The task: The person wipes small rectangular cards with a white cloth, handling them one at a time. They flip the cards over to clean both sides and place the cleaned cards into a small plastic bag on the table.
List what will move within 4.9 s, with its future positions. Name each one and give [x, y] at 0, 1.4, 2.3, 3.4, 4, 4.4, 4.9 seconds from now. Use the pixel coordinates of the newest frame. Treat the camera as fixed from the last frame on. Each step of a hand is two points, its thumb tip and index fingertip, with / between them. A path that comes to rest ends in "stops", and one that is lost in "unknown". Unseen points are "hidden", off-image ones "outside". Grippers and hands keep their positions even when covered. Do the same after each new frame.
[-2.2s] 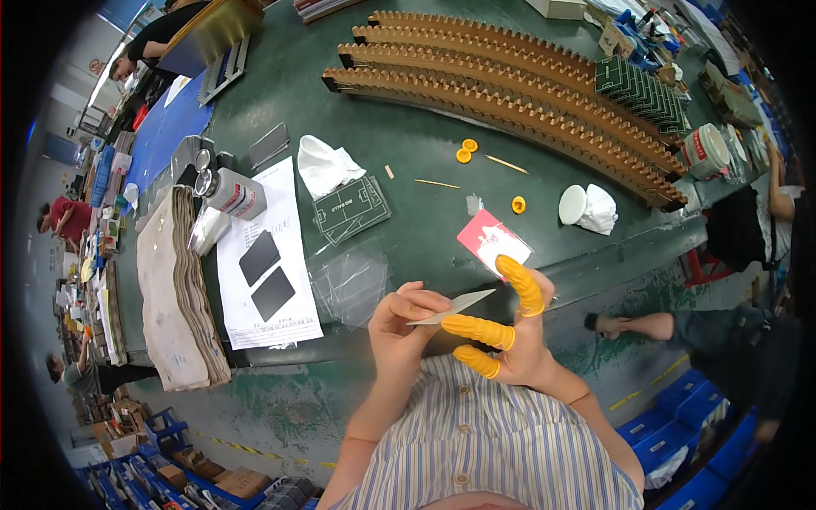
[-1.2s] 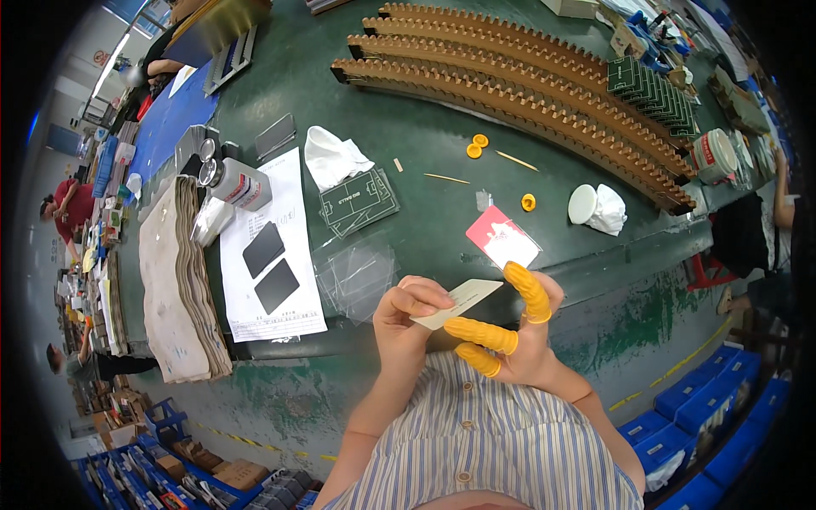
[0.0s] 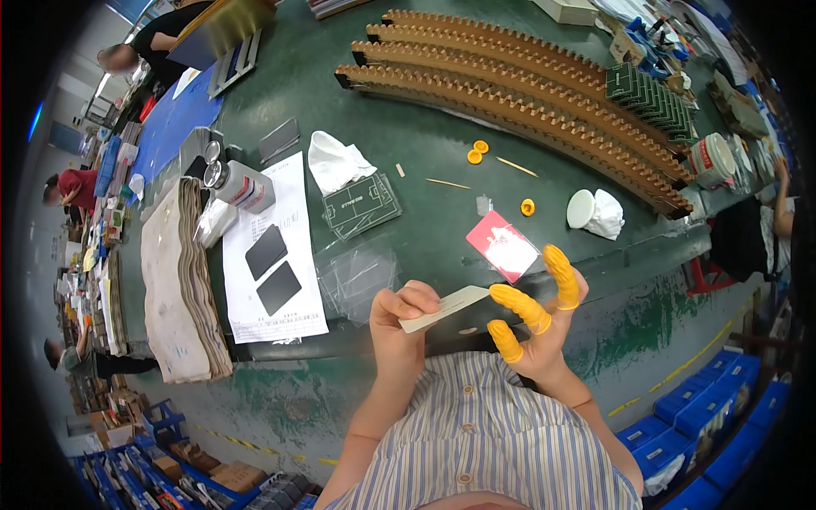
cream rectangular card: [445, 309] [464, 306] [455, 308] stops
left hand: [437, 316]/[409, 318] [458, 311]/[447, 315] [443, 313]/[437, 316] stops
right hand: [487, 324]/[500, 288] [500, 324]/[543, 281] [503, 311]/[513, 280] [486, 330]/[491, 300] [482, 329]/[482, 305] stops

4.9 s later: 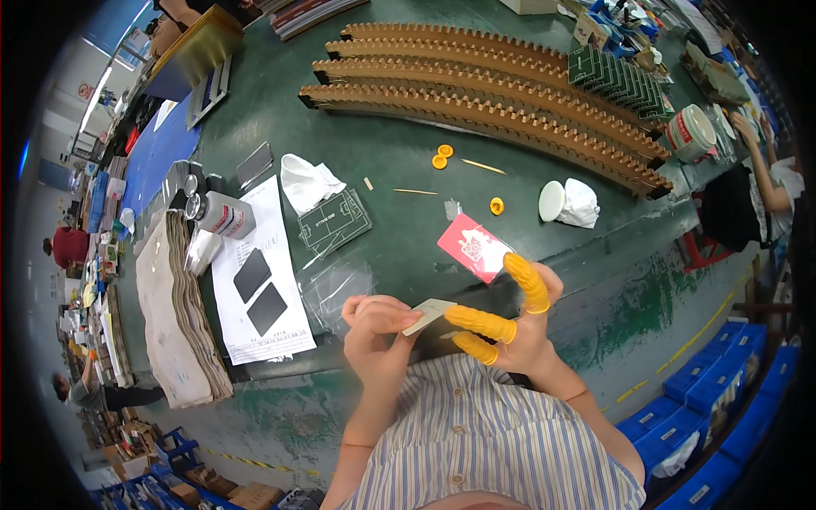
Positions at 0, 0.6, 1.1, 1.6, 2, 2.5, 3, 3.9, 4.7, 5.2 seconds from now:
cream rectangular card: [427, 316] [422, 320] [423, 320] [424, 319] [416, 319] [415, 319] [421, 319] [399, 320] stops
left hand: [422, 320]/[413, 324] [422, 322]/[405, 327] [424, 324]/[406, 329] [423, 322]/[405, 327] [423, 324]/[399, 327] [420, 324]/[398, 328] [415, 324]/[404, 330] [392, 326]/[374, 318] [380, 327]/[377, 322] [380, 324]/[375, 324]
right hand: [457, 333]/[453, 311] [461, 334]/[459, 307] [460, 332]/[453, 310] [462, 332]/[459, 309] [456, 346]/[451, 317] [457, 340]/[450, 317] [457, 332]/[450, 315] [469, 331]/[482, 295] [417, 358]/[404, 328] [421, 348]/[406, 329]

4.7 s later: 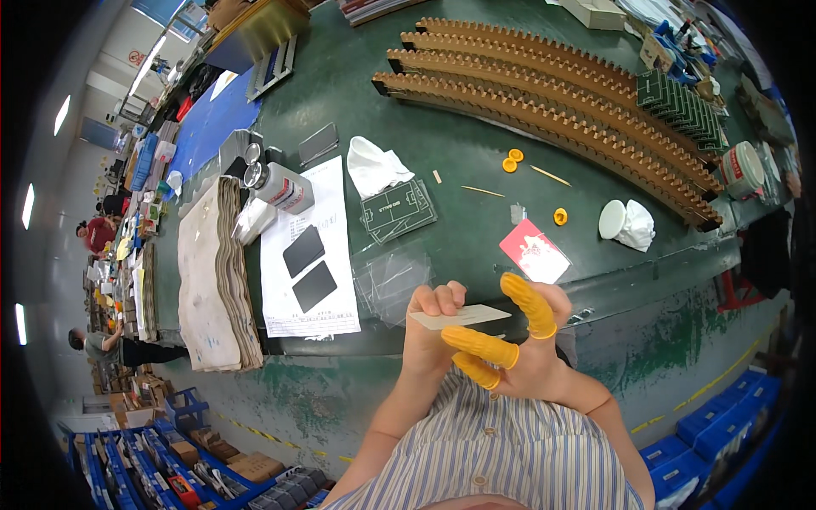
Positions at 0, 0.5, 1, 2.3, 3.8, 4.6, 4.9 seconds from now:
cream rectangular card: [459, 316] [456, 316] [458, 317] [458, 315] [416, 308] [413, 275] [422, 272]
left hand: [434, 319]/[431, 315] [435, 316]/[429, 316] [436, 315]/[430, 315] [442, 314]/[431, 310] [400, 305]/[388, 305] [398, 280]/[387, 284] [425, 288]/[427, 301]
right hand: [465, 355]/[460, 324] [471, 346]/[462, 325] [467, 351]/[467, 318] [472, 344]/[472, 313] [484, 335]/[484, 307] [526, 304]/[546, 262] [564, 287]/[605, 240]

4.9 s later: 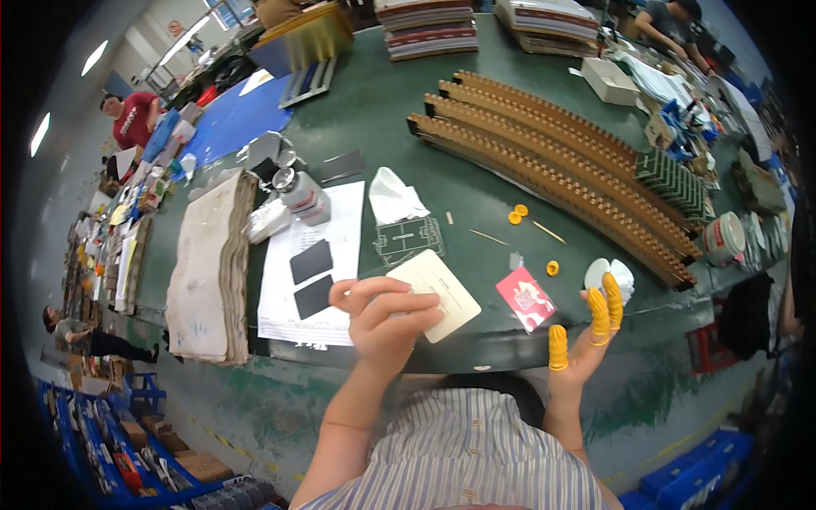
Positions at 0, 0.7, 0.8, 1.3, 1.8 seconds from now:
cream rectangular card: [432, 296] [464, 331] [468, 332] [465, 331] [483, 342]
left hand: [432, 311]/[432, 322] [452, 353]/[462, 364] [454, 352]/[465, 365] [477, 337]/[479, 323] [484, 347]/[492, 308]
right hand: [550, 325]/[590, 289] [514, 367]/[549, 311] [514, 368]/[548, 311] [510, 355]/[558, 302] [502, 354]/[585, 297]

